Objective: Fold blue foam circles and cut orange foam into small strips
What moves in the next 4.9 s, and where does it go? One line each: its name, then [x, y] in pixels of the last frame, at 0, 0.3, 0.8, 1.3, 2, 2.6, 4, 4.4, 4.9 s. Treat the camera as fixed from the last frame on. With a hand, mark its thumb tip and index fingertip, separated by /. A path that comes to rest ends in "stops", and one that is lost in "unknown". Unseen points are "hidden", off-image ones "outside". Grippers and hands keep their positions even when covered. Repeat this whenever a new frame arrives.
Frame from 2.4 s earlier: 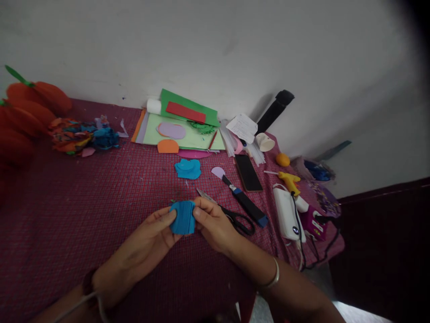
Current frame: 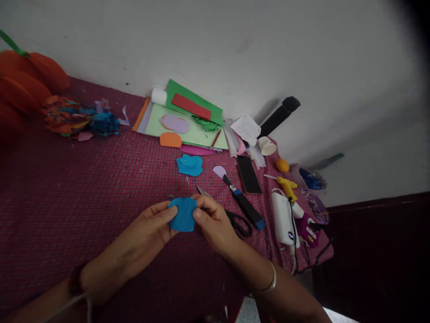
right hand: [195, 211]/[195, 217] [194, 210]/[193, 210] [194, 213]/[195, 216] [192, 211]/[193, 201] [194, 213]/[194, 218] stops

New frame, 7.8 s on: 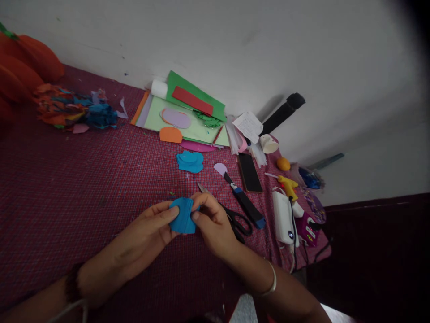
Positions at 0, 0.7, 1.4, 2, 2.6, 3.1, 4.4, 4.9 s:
stack of blue foam circles: [183, 216] [183, 216] [181, 212] [182, 213] outside [142, 259] [185, 225] [186, 222]
blue foam teardrop-shaped circle: hidden hidden hidden [197, 195] [99, 176] [94, 171] stops
left hand: [180, 208]/[185, 209] [181, 208]/[186, 207] [177, 207]/[179, 211] [185, 212]/[183, 220] unknown
right hand: [192, 214]/[194, 210] [192, 214]/[194, 212] [187, 212]/[190, 207] [205, 201]/[205, 197] [102, 173]/[92, 171] [151, 161]/[159, 177] [199, 227]/[186, 221] [195, 214]/[193, 204]

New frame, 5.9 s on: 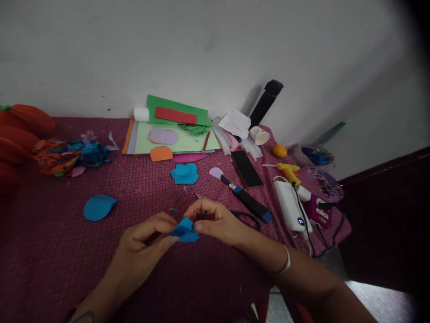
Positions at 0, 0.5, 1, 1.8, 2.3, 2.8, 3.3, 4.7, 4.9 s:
stack of blue foam circles: [185, 231] [192, 240] [188, 225] [185, 214] [186, 218] [179, 219] [186, 219] [181, 222] [179, 226]
left hand: [176, 237]/[177, 240] [172, 240]/[189, 247] [172, 242]/[197, 238] [173, 230]/[180, 231] [175, 233]/[184, 235] [183, 227]/[186, 230] [184, 233]/[184, 244] [179, 229]/[180, 241] [178, 233]/[181, 242]
right hand: [194, 229]/[187, 219] [191, 231]/[192, 230] [188, 225]/[192, 222] [193, 227]/[191, 213] [195, 208]/[192, 214] [188, 220]/[187, 222] [192, 211]/[196, 214] [198, 209]/[195, 210] [188, 228]/[194, 225]

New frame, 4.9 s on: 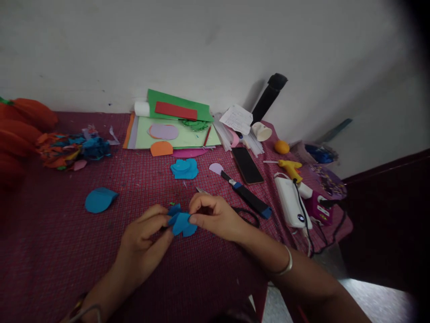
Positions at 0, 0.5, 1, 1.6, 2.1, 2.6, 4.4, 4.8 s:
stack of blue foam circles: [177, 220] [176, 210] [178, 215] [163, 203] [180, 216] [181, 218] [184, 225] [184, 229]
left hand: [176, 226]/[179, 235] [169, 217]/[161, 198] [176, 220]/[173, 216] [162, 209]/[158, 204] [180, 220]/[176, 224] [181, 220]/[177, 214] [179, 220]/[176, 232] [181, 224]/[178, 232]
right hand: [186, 221]/[192, 219] [191, 207]/[196, 207] [190, 214]/[191, 215] [193, 219]/[188, 222] [188, 213]/[185, 215] [188, 215]/[179, 216] [187, 214]/[187, 215] [188, 223]/[187, 220]

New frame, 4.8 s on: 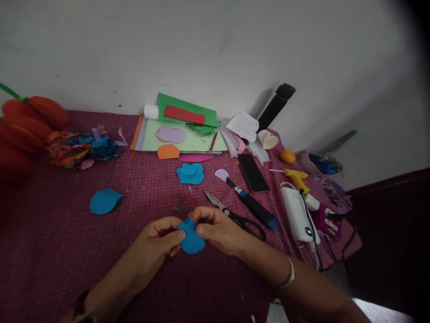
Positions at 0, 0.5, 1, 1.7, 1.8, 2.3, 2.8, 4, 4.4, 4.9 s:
right hand: [196, 231]/[193, 228] [193, 225]/[192, 215] [196, 230]/[194, 228] [195, 226]/[193, 226] [197, 228]/[194, 227] [195, 225]/[195, 228] [195, 228]/[194, 227] [194, 228]/[195, 227] [193, 224]/[193, 218] [195, 229]/[195, 228]

